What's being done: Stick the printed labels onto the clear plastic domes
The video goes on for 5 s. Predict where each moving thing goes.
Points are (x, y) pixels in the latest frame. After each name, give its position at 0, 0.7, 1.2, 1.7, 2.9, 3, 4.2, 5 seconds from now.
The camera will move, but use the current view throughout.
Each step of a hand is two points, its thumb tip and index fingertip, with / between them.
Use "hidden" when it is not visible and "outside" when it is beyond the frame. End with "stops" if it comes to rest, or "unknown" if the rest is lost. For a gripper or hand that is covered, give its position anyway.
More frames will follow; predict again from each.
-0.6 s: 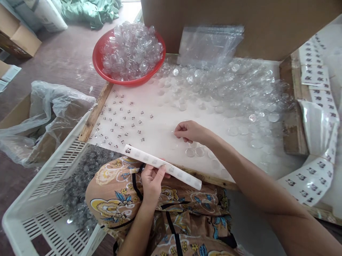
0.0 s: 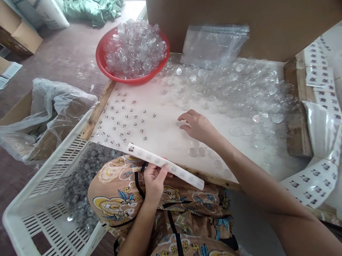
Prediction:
nearly empty white label backing strip: (166, 166) (166, 166) (166, 166) (167, 167) (169, 167) (169, 167) (170, 182) (257, 122)
small panda label: (131, 149) (132, 149) (132, 149) (138, 148) (174, 127) (172, 128) hidden hidden
left hand: (167, 165)/(167, 161) (168, 165)/(167, 161) (167, 165)/(167, 161) (171, 166)/(171, 165) (171, 167)/(172, 163) (171, 167)/(172, 163) (167, 177)/(163, 172) (168, 164)/(164, 157)
right hand: (183, 126)/(178, 121) (179, 124)/(174, 123) (170, 125)/(166, 123) (144, 151)/(145, 145) (177, 126)/(177, 128) (174, 124)/(174, 126) (164, 161)/(163, 151) (269, 136)/(263, 137)

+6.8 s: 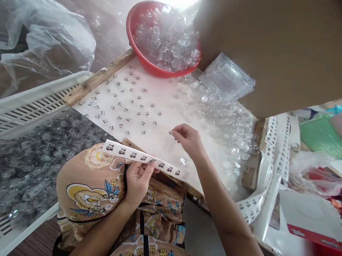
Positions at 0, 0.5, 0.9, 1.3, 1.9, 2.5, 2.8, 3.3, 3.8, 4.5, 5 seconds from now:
small panda label: (170, 132) (159, 129) stops
small panda label: (177, 173) (176, 175) (176, 176) (174, 172) (173, 165) (173, 141) (172, 136) stops
right hand: (173, 132)/(175, 134) (161, 129)/(163, 130) (161, 129)/(161, 125) (169, 158)/(167, 151) (179, 166)/(175, 167) (174, 142)/(176, 144) (173, 136)/(173, 132) (171, 167)/(166, 167) (176, 150)/(176, 144) (170, 151)/(172, 152) (171, 144)/(169, 139)

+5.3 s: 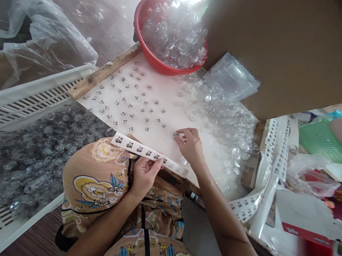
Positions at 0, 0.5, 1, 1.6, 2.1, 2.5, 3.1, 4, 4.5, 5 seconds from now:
small clear plastic dome: (175, 134) (170, 131) (170, 126) (172, 124) hidden hidden hidden hidden hidden hidden
right hand: (177, 137)/(176, 133) (171, 134)/(168, 128) (171, 136)/(169, 123) (168, 130)/(173, 117) (187, 130)/(188, 123) (187, 135)/(185, 127) (185, 128)/(181, 124) (186, 139)/(186, 134) (187, 143)/(187, 137) (193, 138)/(194, 131)

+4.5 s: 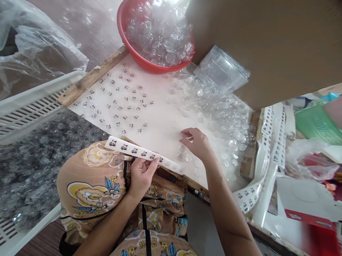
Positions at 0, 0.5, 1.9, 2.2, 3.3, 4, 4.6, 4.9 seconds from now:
white strip of panda labels: (145, 154) (145, 154) (147, 153) (146, 154) (156, 167) (156, 166) stops
left hand: (160, 159)/(159, 156) (159, 159)/(159, 156) (160, 160)/(159, 157) (160, 161)/(160, 158) (170, 175)/(172, 174) (168, 174)/(171, 172) stops
right hand: (182, 140)/(181, 134) (187, 134)/(187, 128) (177, 153)/(171, 150) (183, 145)/(180, 139) (183, 134)/(178, 128) (191, 131)/(192, 129) (190, 135)/(187, 131) (191, 134)/(191, 128)

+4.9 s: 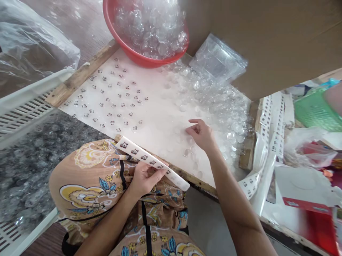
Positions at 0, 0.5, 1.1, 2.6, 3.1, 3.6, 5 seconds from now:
right hand: (188, 129)/(188, 123) (186, 154)/(185, 146) (185, 152)/(187, 148) (174, 147)/(173, 150) (189, 138)/(189, 139) (189, 138)/(188, 132) (199, 148)/(198, 142)

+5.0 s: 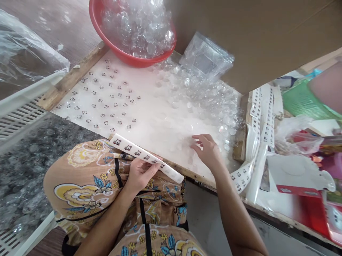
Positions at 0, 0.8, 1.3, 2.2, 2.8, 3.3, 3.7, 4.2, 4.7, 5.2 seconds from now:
white strip of panda labels: (147, 157) (147, 156) (148, 156) (148, 156) (147, 156) (147, 156) (149, 159) (121, 161) (129, 162) (133, 153)
left hand: (159, 164)/(162, 162) (160, 163)/(162, 161) (162, 163)/(162, 160) (163, 162)/(161, 160) (162, 162)/(161, 159) (162, 162)/(161, 159) (161, 166)/(161, 163) (135, 169)/(139, 166) (145, 168)/(148, 165) (147, 157)/(147, 154)
right hand: (192, 142)/(191, 137) (190, 150)/(191, 143) (191, 163)/(191, 153) (189, 148)/(187, 147) (180, 150)/(177, 148) (193, 142)/(196, 148) (189, 146)/(190, 145) (142, 140)/(136, 138) (140, 135)/(139, 133) (143, 131)/(139, 132)

